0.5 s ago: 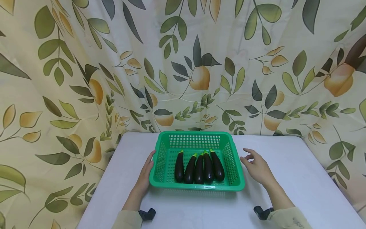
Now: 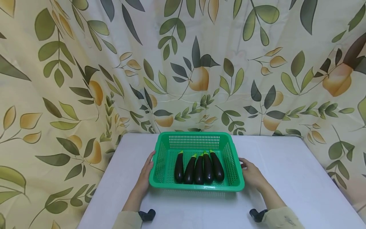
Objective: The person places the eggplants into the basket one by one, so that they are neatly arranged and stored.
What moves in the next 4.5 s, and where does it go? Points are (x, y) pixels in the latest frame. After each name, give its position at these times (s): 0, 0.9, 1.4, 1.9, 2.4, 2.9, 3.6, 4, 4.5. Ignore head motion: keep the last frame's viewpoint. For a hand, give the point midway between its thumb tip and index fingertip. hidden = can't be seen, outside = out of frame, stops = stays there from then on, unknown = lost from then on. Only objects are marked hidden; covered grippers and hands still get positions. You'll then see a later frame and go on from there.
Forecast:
dark purple eggplant with green stem: hidden (242, 167) (244, 168) (246, 163) (246, 159) (245, 156) (238, 155) (232, 154) (222, 154)
right hand: (242, 164) (241, 164) (248, 160) (253, 153) (253, 150) (252, 145) (245, 144) (239, 144) (227, 145)

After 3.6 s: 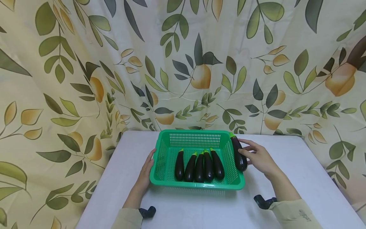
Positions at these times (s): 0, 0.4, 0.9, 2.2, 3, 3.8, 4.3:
dark purple eggplant with green stem: (239, 154) (233, 153) (223, 153) (207, 156) (197, 158) (188, 161) (186, 161)
right hand: (246, 143) (240, 143) (228, 144) (212, 147) (203, 150) (194, 152) (191, 153)

